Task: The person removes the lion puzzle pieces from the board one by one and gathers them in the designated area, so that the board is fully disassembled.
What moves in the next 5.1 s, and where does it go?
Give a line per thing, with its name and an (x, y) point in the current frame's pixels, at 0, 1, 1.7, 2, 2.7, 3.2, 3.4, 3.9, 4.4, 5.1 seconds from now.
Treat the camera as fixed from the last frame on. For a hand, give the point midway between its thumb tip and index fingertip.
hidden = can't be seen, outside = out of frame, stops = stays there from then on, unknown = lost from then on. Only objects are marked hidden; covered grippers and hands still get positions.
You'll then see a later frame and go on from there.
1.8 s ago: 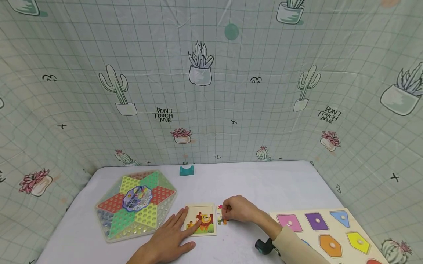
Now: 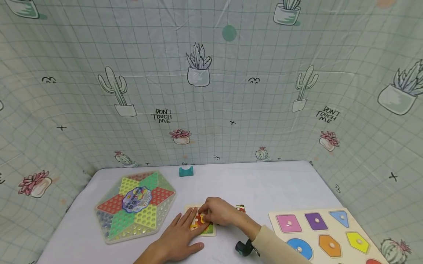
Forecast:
lion mane jigsaw center piece: (199, 219) (199, 219) (199, 218) (199, 218) (208, 213) (227, 216) (230, 219) stops
right hand: (203, 214) (203, 213) (202, 211) (202, 212) (209, 205) (228, 207) (231, 210) stops

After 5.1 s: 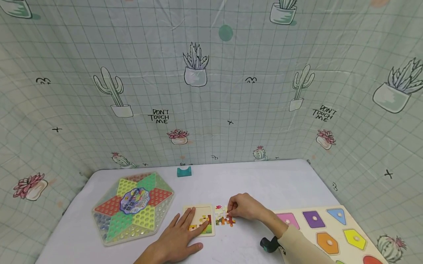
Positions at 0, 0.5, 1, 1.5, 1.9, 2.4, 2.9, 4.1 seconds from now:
right hand: (230, 212) (230, 213) (230, 213) (230, 208) (223, 206) (209, 215) (207, 218) (207, 218)

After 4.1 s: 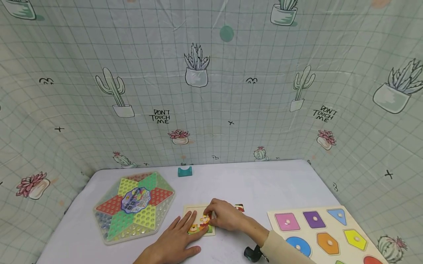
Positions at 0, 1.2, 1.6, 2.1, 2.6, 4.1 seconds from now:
lion face jigsaw piece: (206, 219) (209, 213) (231, 210) (240, 217) stops
right hand: (208, 218) (213, 208) (233, 205) (242, 212) stops

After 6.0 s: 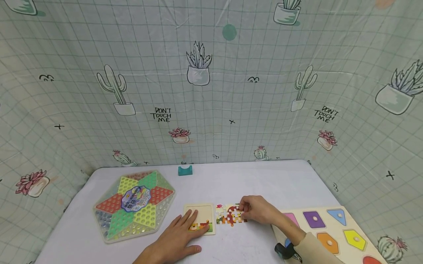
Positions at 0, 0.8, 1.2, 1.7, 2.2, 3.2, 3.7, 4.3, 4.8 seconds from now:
orange and green jigsaw corner piece: (192, 227) (192, 227) (190, 227) (190, 228) (190, 227) (190, 225) (212, 218) (222, 230) (222, 230)
right hand: (241, 212) (201, 216) (194, 222) (194, 222) (194, 221) (194, 219) (214, 211) (224, 223) (224, 223)

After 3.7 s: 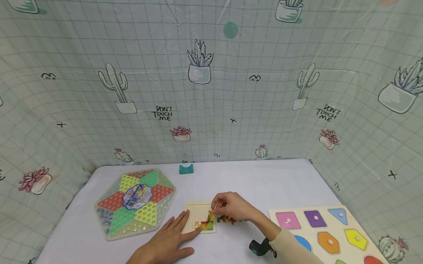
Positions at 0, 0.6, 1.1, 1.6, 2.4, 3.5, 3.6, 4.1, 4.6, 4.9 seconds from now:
orange and green jigsaw corner piece: (213, 216) (222, 229) stops
right hand: (214, 209) (224, 222) (224, 222) (223, 222) (223, 222) (218, 211) (215, 211) (203, 220) stops

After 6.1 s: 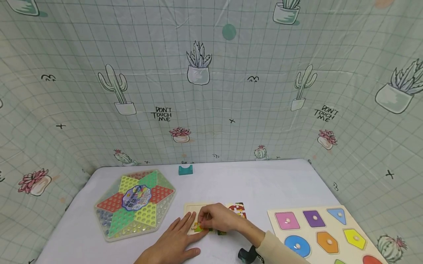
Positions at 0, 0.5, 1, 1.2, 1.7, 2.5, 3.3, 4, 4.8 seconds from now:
yellow-green jigsaw edge piece: (199, 227) (208, 221) (230, 225) (232, 229) stops
right hand: (202, 222) (212, 217) (232, 219) (235, 222) (235, 224) (234, 224) (234, 224) (234, 224) (231, 227)

